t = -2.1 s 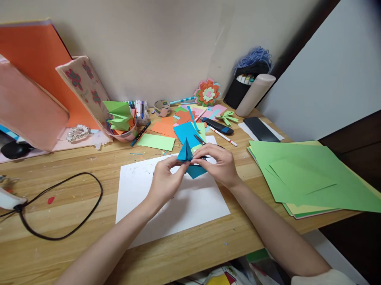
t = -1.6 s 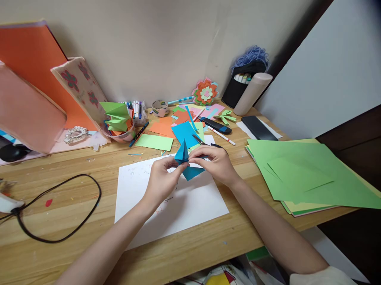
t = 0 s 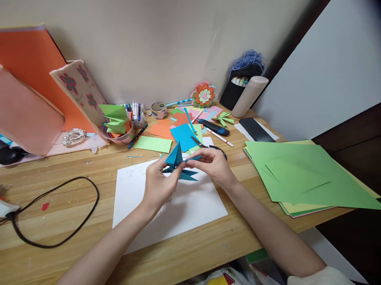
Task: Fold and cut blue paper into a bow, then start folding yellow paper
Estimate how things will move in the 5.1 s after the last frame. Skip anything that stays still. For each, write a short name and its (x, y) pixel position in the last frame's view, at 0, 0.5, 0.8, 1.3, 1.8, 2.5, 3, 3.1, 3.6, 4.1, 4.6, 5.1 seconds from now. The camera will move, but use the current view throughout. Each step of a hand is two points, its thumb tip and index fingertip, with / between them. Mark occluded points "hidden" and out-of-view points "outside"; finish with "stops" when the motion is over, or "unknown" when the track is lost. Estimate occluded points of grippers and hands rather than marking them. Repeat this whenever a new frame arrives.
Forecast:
left hand: (185, 163)/(185, 163) (183, 164)/(184, 165) (187, 164)/(184, 166) (183, 164)/(181, 168) (181, 165)/(180, 170) (180, 162)/(178, 169) (184, 166)/(180, 174) (182, 166)/(179, 174) (182, 165)/(180, 168) (178, 162)/(174, 165) (177, 161)/(179, 161) (176, 162)/(180, 157)
right hand: (187, 163)/(188, 159) (184, 163)/(187, 161) (187, 160)/(190, 160) (188, 158)/(192, 160) (185, 164)/(188, 165) (182, 166)/(183, 168) (181, 170)/(184, 175) (181, 170)/(183, 174) (184, 165)/(190, 168) (182, 166)/(185, 163) stops

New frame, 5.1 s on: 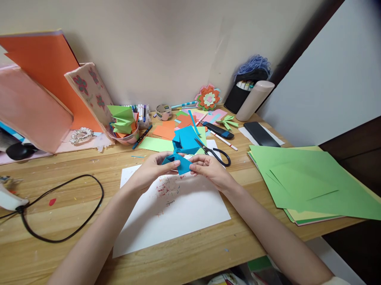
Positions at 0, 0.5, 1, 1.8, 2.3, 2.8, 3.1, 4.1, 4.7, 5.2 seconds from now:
left hand: (181, 163)/(184, 158) (181, 158)/(178, 165) (181, 159)/(177, 168) (179, 158)/(176, 164) (182, 162)/(177, 165) (183, 158)/(183, 167) (182, 159)/(181, 165) (184, 165)/(179, 169) (186, 163)/(186, 158) (185, 161)/(184, 162)
right hand: (189, 167)/(188, 164) (190, 164)/(191, 159) (186, 174)/(188, 150) (188, 173)/(188, 154) (189, 169)/(191, 148) (197, 155)/(199, 151) (198, 155)/(196, 152) (190, 173)/(186, 172) (191, 160)/(192, 162) (190, 162)/(192, 165)

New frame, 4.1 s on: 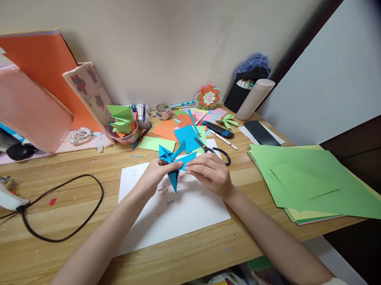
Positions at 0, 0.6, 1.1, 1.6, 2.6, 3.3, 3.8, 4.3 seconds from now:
folded blue paper bow: (175, 161) (177, 161) (176, 162) (177, 162) (177, 161) (176, 163) (184, 151) (180, 153)
left hand: (184, 164)/(179, 169) (185, 163)/(185, 158) (184, 160)/(183, 162) (188, 166)/(185, 163) (187, 164)/(182, 159) (185, 166)/(184, 160) (178, 159)/(169, 150) (180, 161)/(187, 160)
right hand: (190, 172)/(185, 172) (190, 159)/(191, 162) (189, 162)/(191, 165) (188, 162)/(192, 164) (188, 163)/(196, 156) (188, 164)/(186, 154) (192, 157)/(193, 155) (186, 163)/(185, 161)

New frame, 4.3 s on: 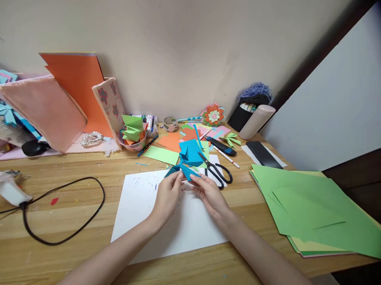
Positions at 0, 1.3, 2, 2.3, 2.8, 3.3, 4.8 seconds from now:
folded blue paper bow: (185, 165) (183, 168) (189, 161) (189, 160) (197, 163) (204, 169) (208, 168)
left hand: (185, 173)/(191, 173) (184, 170)/(183, 170) (194, 166)/(192, 167) (193, 165)/(191, 165) (203, 171)/(199, 170) (202, 174)/(200, 181) (212, 182)/(207, 178)
right hand: (191, 176)/(189, 174) (188, 174)/(188, 173) (196, 174)/(189, 175) (195, 176)/(188, 172) (199, 167)/(193, 168) (203, 171)/(198, 169) (205, 168)/(203, 166)

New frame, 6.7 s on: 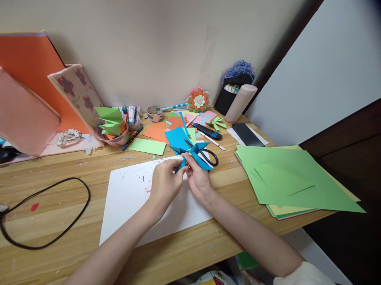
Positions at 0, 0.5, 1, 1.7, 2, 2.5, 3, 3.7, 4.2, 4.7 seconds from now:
folded blue paper bow: (190, 154) (190, 155) (187, 154) (187, 152) (189, 153) (189, 153) (191, 154) (192, 154) (177, 143) (173, 150)
left hand: (185, 168)/(188, 167) (192, 163)/(189, 164) (190, 163)/(185, 165) (187, 159)/(183, 165) (187, 163)/(187, 165) (184, 164)/(187, 170) (186, 165)/(189, 171) (188, 169)/(192, 172) (179, 156)/(180, 162) (179, 154)/(175, 162)
right hand: (186, 154)/(188, 154) (187, 154)/(188, 153) (185, 156)/(185, 156) (186, 155)/(185, 156) (188, 154)/(184, 154) (184, 155)/(183, 156) (186, 155)/(187, 158) (187, 154)/(186, 156) (185, 154)/(183, 151) (181, 155)/(178, 161)

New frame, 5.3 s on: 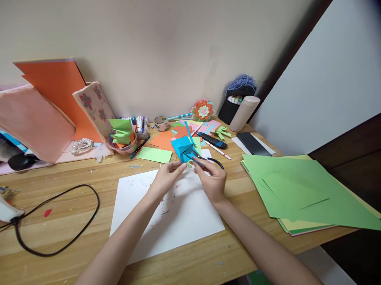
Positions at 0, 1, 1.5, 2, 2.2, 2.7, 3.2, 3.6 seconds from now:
folded blue paper bow: (185, 153) (183, 153) (170, 159) (154, 154) (153, 154) (147, 153) (158, 157) (158, 158)
black scissors: (205, 159) (205, 159) (203, 162) (204, 162) (206, 153) (177, 188) stops
left hand: (189, 163)/(188, 165) (186, 162)/(186, 164) (180, 160)/(177, 163) (168, 154)/(166, 155) (166, 154)/(164, 154) (161, 151)/(159, 154) (170, 156)/(167, 161) (170, 157)/(167, 162)
right hand: (194, 165)/(191, 159) (192, 163)/(190, 164) (204, 161)/(203, 161) (210, 168)/(211, 162) (209, 159)/(211, 158) (183, 180)/(173, 196) (185, 181)/(175, 194) (185, 185)/(176, 195)

